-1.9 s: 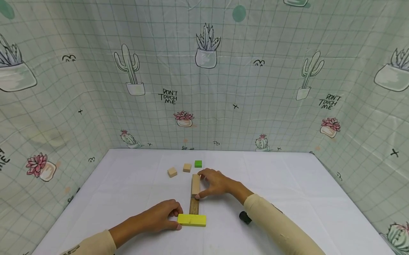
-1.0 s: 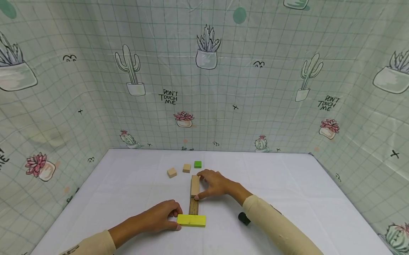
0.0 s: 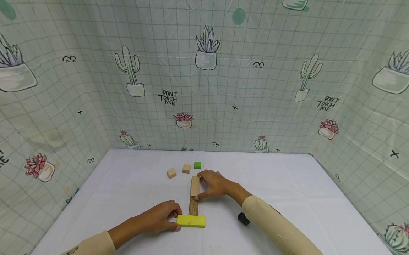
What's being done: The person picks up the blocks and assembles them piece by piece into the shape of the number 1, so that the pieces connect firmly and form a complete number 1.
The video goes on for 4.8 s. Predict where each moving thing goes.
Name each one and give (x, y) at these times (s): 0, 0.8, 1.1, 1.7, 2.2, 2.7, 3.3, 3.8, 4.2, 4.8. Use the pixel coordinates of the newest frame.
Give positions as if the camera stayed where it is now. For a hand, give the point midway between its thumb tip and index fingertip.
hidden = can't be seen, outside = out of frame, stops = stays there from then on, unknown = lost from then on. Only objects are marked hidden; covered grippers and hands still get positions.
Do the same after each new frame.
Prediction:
right hand: (197, 185) (197, 186) (198, 186) (198, 186) (198, 186) (198, 186) (199, 185) (199, 184) (203, 175) (203, 166)

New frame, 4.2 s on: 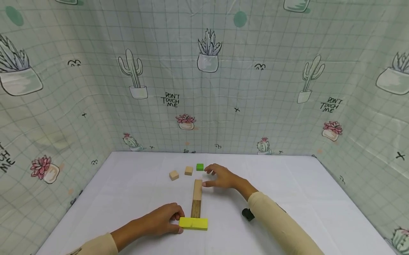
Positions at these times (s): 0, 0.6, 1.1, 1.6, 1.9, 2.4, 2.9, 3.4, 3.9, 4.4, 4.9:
right hand: (205, 177) (205, 168) (203, 166) (201, 167) (201, 167) (201, 169) (202, 169) (203, 169) (206, 171) (207, 173) (208, 174)

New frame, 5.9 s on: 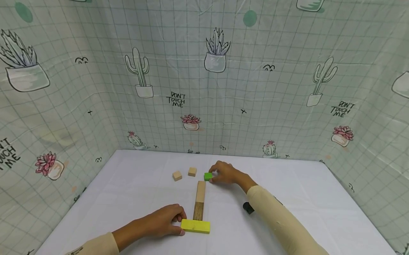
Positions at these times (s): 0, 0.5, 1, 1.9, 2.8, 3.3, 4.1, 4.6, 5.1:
left hand: (188, 225) (188, 225) (187, 225) (188, 225) (188, 225) (188, 224) (186, 222) (185, 204) (187, 189)

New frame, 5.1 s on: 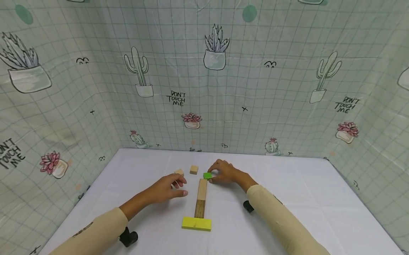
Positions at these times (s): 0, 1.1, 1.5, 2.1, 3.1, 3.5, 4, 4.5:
left hand: (188, 187) (191, 169) (194, 169) stops

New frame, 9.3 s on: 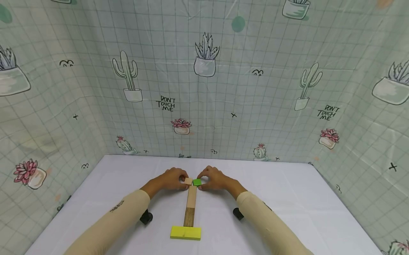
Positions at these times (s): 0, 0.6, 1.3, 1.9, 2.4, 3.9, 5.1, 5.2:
left hand: (190, 183) (190, 183) (190, 183) (190, 183) (190, 183) (185, 180) (172, 177) (171, 177)

